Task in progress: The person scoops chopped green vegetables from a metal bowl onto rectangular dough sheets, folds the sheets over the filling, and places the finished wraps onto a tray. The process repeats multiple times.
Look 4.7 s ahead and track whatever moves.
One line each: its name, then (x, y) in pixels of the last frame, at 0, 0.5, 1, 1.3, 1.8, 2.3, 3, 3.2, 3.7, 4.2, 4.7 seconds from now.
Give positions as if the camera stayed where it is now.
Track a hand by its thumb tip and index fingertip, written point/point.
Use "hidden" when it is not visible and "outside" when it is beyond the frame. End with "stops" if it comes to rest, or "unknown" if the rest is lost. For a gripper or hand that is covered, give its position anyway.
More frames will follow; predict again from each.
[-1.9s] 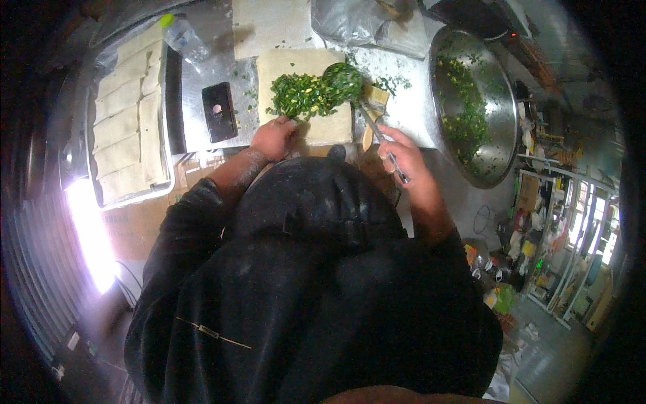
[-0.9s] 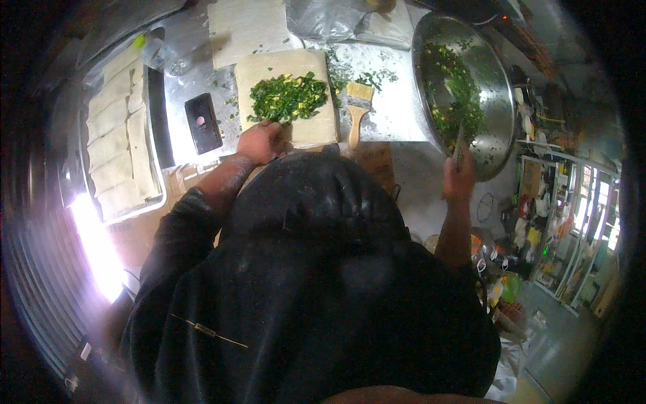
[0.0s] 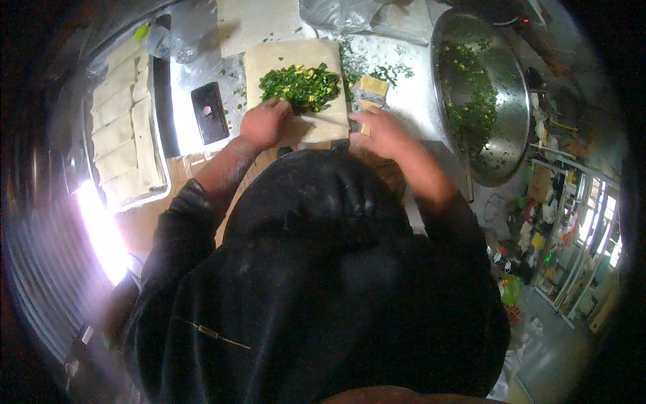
metal ladle: (463, 151) (463, 151) (463, 151) (463, 151) (463, 151) (462, 133) (454, 100) (377, 80) (328, 73) (328, 71) (327, 76)
left hand: (286, 120)/(283, 114) (268, 120)/(266, 110) (301, 103)/(297, 69) (304, 120)/(302, 86) (307, 120)/(303, 85) (324, 120)/(327, 87) (298, 113)/(289, 80) (300, 113)/(292, 80) (304, 115)/(294, 81) (306, 106)/(294, 74) (311, 108)/(301, 76)
right hand: (354, 133)/(353, 116) (340, 112)/(345, 110) (339, 80)/(343, 76) (322, 109)/(311, 92) (324, 103)/(309, 88) (463, 143)/(469, 135) (452, 149)/(456, 136) (393, 116)/(394, 98) (348, 90)/(344, 79) (358, 87)/(348, 82) (350, 99)/(344, 88)

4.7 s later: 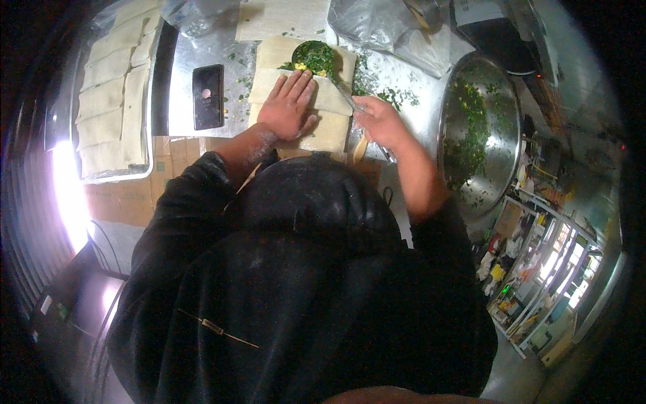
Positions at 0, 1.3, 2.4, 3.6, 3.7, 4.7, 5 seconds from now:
metal ladle: (341, 89) (451, 174) (454, 185) stops
dough sheet: (305, 83) (308, 82) (309, 73) (307, 89) (309, 88) (304, 94) (308, 97)
left hand: (314, 115)/(312, 80) (297, 107)/(301, 68) (308, 112)/(309, 72) (279, 114)/(287, 90) (288, 111)/(297, 82) (267, 95)/(270, 87) (276, 97)/(267, 86)
right hand: (355, 116)/(351, 102) (446, 191)/(454, 180) (307, 109)/(315, 74) (329, 120)/(330, 112) (328, 119)/(328, 109) (338, 100)/(342, 93) (342, 104)/(351, 93)

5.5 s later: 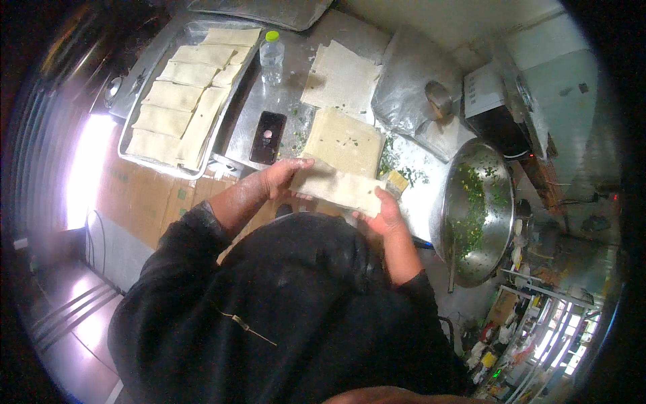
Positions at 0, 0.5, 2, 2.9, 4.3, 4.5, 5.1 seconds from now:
dough sheet: (338, 188) (343, 209) (221, 62) (228, 71) stops
dough sheet: (343, 147) (343, 147) (343, 147) (340, 160) (349, 150) (372, 116) (343, 152)
left hand: (312, 158)/(322, 167) (320, 198)/(320, 199) (223, 86)/(229, 85) (303, 176)/(301, 169) (322, 143)/(316, 138) (344, 95)/(340, 97) (306, 177)/(301, 172)
right hand: (379, 187)/(365, 183) (364, 208)/(357, 202) (237, 55)/(245, 41) (354, 210)/(358, 198) (389, 164)/(392, 166) (420, 131)/(422, 133) (367, 195)/(370, 194)

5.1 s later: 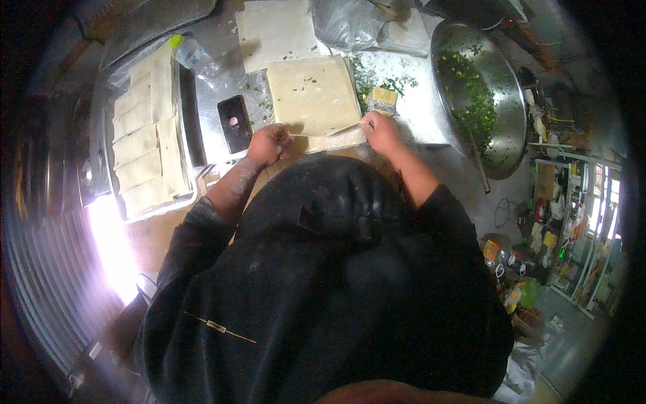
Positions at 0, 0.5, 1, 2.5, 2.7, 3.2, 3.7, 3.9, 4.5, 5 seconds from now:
metal ladle: (474, 149) (474, 149) (474, 149) (475, 131) (478, 146) (465, 150) (463, 124) (454, 134) (462, 123) (462, 123)
left hand: (291, 139)/(285, 137) (286, 122)/(284, 126) (290, 137)/(287, 134) (315, 130)/(309, 134) (317, 126)/(312, 132) (318, 125)/(311, 134) (313, 126)/(307, 136) (314, 124)/(308, 136) (312, 125)/(306, 132) (322, 126)/(320, 131)
right hand: (360, 125)/(363, 122) (354, 120)/(360, 119) (383, 137)/(383, 135) (486, 155)/(484, 135) (485, 164)/(483, 147) (481, 161)/(473, 155) (468, 142)/(470, 132) (463, 146)/(457, 139) (480, 144)/(472, 136) (479, 147)/(472, 140)

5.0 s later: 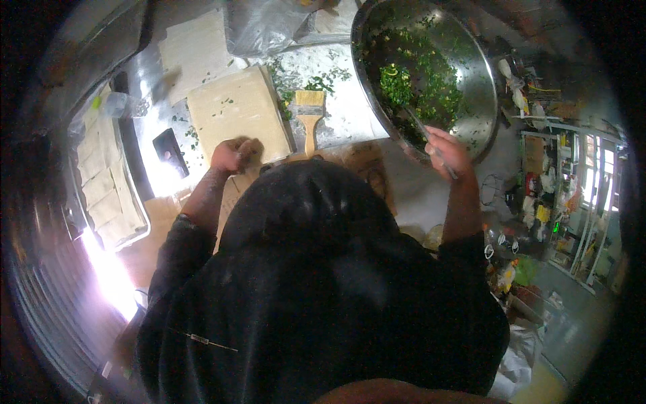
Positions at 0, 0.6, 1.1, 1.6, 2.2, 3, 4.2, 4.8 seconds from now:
metal ladle: (411, 111) (417, 119) (314, 109) (261, 118) (290, 108) (258, 114) (277, 105) (281, 128)
left hand: (251, 142)/(253, 145) (242, 153)/(245, 152) (235, 144)/(221, 130) (242, 125)/(208, 107) (246, 132)/(224, 110) (232, 134)/(209, 118) (236, 138)/(216, 119) (235, 149)/(217, 128)
right hand: (431, 137)/(424, 130) (429, 139)/(424, 126) (348, 137)/(338, 124) (287, 143)/(280, 126) (319, 150)/(309, 129) (284, 146)/(278, 125) (309, 137)/(293, 116) (320, 164)/(306, 144)

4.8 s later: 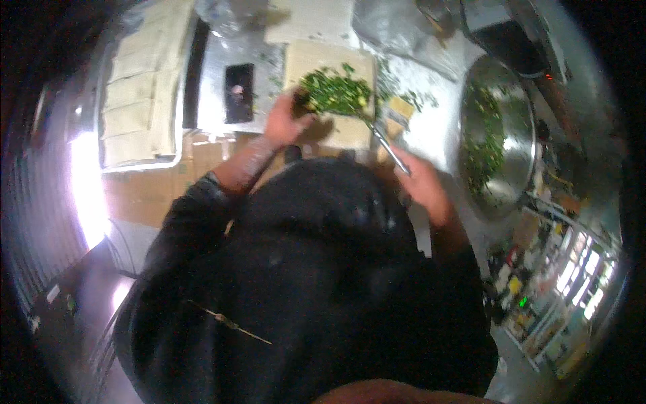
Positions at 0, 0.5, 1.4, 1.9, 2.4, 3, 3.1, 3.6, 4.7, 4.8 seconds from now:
metal ladle: (367, 121) (349, 95) (479, 176) (468, 176) (473, 189) stops
dough sheet: (328, 95) (328, 95) (328, 95) (328, 95) (324, 90) (327, 82) stops
left hand: (312, 118)/(301, 88) (306, 118)/(297, 97) (308, 134)/(311, 125) (304, 131)/(310, 127) (306, 115)/(304, 112) (322, 96)/(321, 71) (328, 108)/(329, 71) (323, 109)/(328, 74) (311, 62)/(309, 44) (306, 61)/(306, 47)
right hand: (397, 170)/(392, 147) (378, 139)/(372, 114) (472, 199)/(485, 187) (472, 185)/(476, 178) (356, 141)/(358, 129) (360, 85)/(364, 83) (360, 86)/(364, 84) (336, 110)/(335, 74) (354, 65)/(353, 49) (354, 61)/(352, 48)

